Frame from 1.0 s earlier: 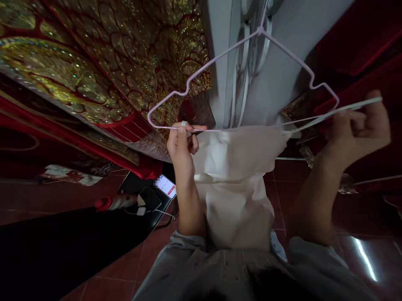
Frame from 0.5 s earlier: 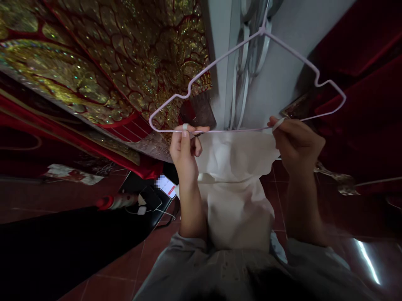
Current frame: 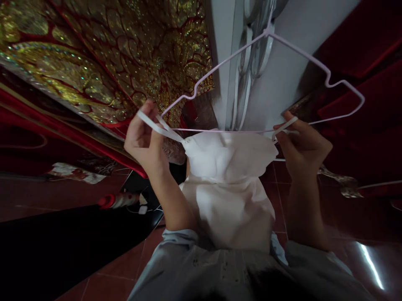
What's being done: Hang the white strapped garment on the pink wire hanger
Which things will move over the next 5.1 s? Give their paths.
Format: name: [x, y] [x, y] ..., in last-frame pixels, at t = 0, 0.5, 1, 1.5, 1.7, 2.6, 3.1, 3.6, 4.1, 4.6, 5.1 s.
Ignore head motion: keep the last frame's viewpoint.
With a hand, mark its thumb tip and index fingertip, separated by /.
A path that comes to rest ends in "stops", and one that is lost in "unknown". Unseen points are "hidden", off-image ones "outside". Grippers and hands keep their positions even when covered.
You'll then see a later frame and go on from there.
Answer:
pink wire hanger: [264, 91] [268, 91] [265, 92] [249, 90] [250, 90] [250, 91] [255, 91] [257, 90] [256, 91] stops
left hand: [160, 122]/[148, 108] [189, 116]/[176, 108] [171, 98]/[168, 106] [165, 119]/[176, 131] [165, 121]/[174, 133] [164, 119]/[177, 131] [173, 123]/[185, 132] [145, 117]/[171, 106] [183, 123]/[192, 134] [180, 123]/[188, 134] [178, 122]/[187, 134]
right hand: [275, 135]/[283, 115] [276, 134]/[282, 115] [269, 137]/[278, 119] [328, 130]/[350, 119] [349, 124]/[367, 115] [313, 94]/[323, 81] [243, 149]/[241, 128] [242, 145]/[240, 128] [251, 146]/[251, 129] [295, 114]/[300, 115] [328, 87]/[339, 99]

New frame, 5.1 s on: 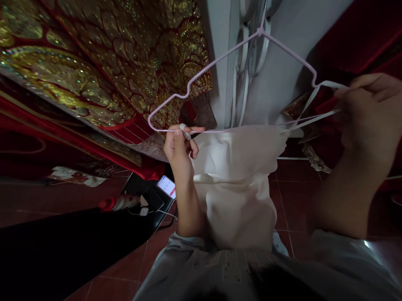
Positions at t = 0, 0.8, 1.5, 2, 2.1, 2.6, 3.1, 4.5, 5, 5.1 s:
pink wire hanger: [251, 90] [261, 88] [264, 89] [258, 89] [254, 90] [248, 91] [248, 91] [249, 90] [247, 87] [244, 88]
left hand: [176, 123]/[186, 135] [188, 127]/[195, 136] [192, 113]/[185, 110] [171, 123]/[174, 120] [172, 129]/[179, 130] [165, 126]/[173, 134] [168, 127]/[175, 136] [201, 130]/[206, 126] [171, 129]/[170, 122] [177, 125]/[180, 122]
right hand: [325, 84]/[337, 97] [277, 136]/[289, 113] [261, 141]/[278, 114] [255, 147]/[266, 119] [255, 147]/[266, 120] [325, 105]/[335, 96] [282, 125]/[288, 105] [239, 141]/[237, 127] [236, 141]/[234, 123] [234, 143]/[233, 124]

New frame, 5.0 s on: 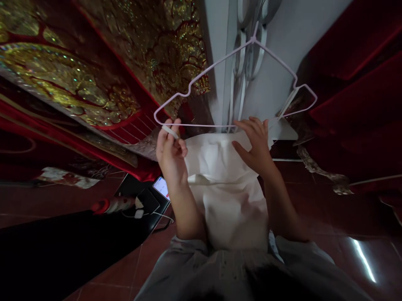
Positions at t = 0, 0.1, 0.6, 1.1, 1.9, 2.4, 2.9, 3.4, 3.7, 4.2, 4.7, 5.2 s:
white strapped garment: [226, 186] [228, 186] [234, 186] [233, 183] [225, 185] [228, 186] [231, 186] [232, 185] [231, 186] [233, 185] [230, 185] [226, 185]
pink wire hanger: [244, 90] [241, 91] [250, 93] [244, 92] [258, 93] [260, 93] [252, 93] [247, 95] [248, 94] [250, 94] [242, 94] [248, 93]
left hand: [169, 131]/[168, 123] [175, 126]/[178, 123] [185, 127]/[191, 135] [177, 126]/[183, 134] [166, 128]/[158, 120] [200, 116]/[187, 100] [159, 126]/[171, 141] [157, 119]/[168, 139] [155, 117]/[167, 138] [159, 119]/[168, 137] [203, 138]/[204, 144] [170, 129]/[177, 127]
right hand: [233, 142]/[231, 125] [232, 144]/[230, 126] [286, 119]/[296, 105] [347, 98]/[347, 84] [259, 136]/[267, 119] [260, 138]/[267, 124] [278, 131]/[269, 125] [310, 103]/[327, 101] [288, 98]/[313, 84] [272, 130]/[268, 126] [228, 147]/[229, 131] [236, 148]/[236, 132]

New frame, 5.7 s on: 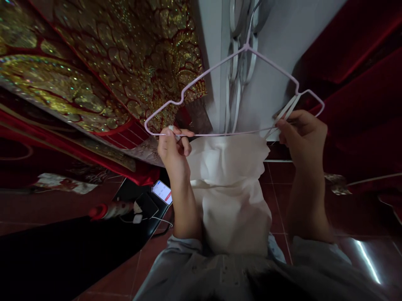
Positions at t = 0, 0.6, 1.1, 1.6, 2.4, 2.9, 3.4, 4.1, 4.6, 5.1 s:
pink wire hanger: [240, 97] [243, 96] [244, 97] [250, 96] [250, 98] [241, 97] [238, 98] [239, 99] [240, 98] [243, 97]
left hand: [169, 124]/[179, 136] [170, 125]/[180, 138] [177, 128]/[178, 136] [161, 138]/[160, 132] [191, 119]/[166, 100] [141, 120]/[165, 138] [139, 118]/[158, 136] [146, 122]/[164, 137] [145, 117]/[164, 139] [157, 122]/[171, 137]
right hand: [277, 121]/[281, 122] [347, 107]/[354, 79] [258, 136]/[261, 120] [259, 130]/[266, 113] [256, 133]/[262, 119] [330, 116]/[327, 110] [283, 108]/[305, 96] [275, 125]/[288, 109] [286, 130]/[289, 119] [230, 153]/[228, 134]

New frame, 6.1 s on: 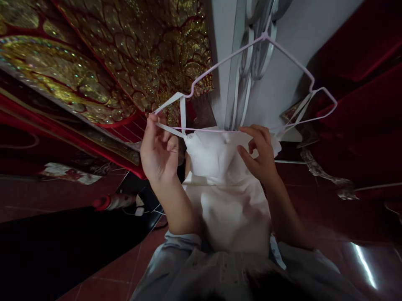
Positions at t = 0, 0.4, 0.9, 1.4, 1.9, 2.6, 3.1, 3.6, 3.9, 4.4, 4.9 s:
pink wire hanger: [254, 93] [254, 93] [256, 93] [246, 90] [245, 92] [248, 92] [253, 93] [257, 93] [258, 93] [260, 93] [252, 92]
left hand: [149, 117]/[150, 116] [148, 114]/[154, 116] [154, 125]/[157, 127] [173, 127]/[172, 129] [170, 127]/[176, 129] [172, 125]/[178, 130] [176, 126]/[179, 131] [157, 133]/[157, 127] [168, 121]/[159, 108] [180, 101]/[170, 107] [172, 118]/[183, 128]
right hand: [239, 147]/[237, 132] [240, 147]/[238, 132] [240, 146]/[238, 130] [283, 133]/[292, 116] [303, 104]/[295, 114] [305, 119]/[346, 76] [285, 133]/[307, 108] [259, 145]/[276, 118] [266, 139]/[271, 127] [267, 137]/[270, 135] [304, 124]/[313, 115]

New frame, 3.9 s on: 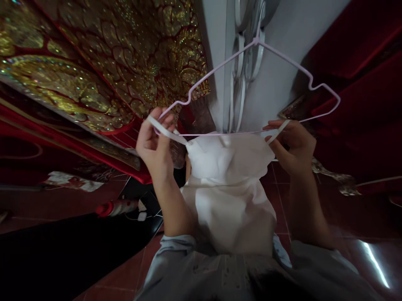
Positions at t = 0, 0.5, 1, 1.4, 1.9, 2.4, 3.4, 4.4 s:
left hand: [166, 125]/[157, 113] [178, 106]/[168, 112] [170, 123]/[182, 132] [169, 122]/[181, 131] [169, 119]/[182, 131] [170, 118]/[182, 131] [166, 129]/[181, 131] [172, 121]/[189, 142]
right hand: [264, 138]/[268, 127] [265, 136]/[267, 134] [300, 122]/[308, 113] [311, 101]/[317, 101] [287, 95]/[315, 82] [244, 151]/[239, 129] [230, 151]/[237, 135] [333, 111]/[342, 97]

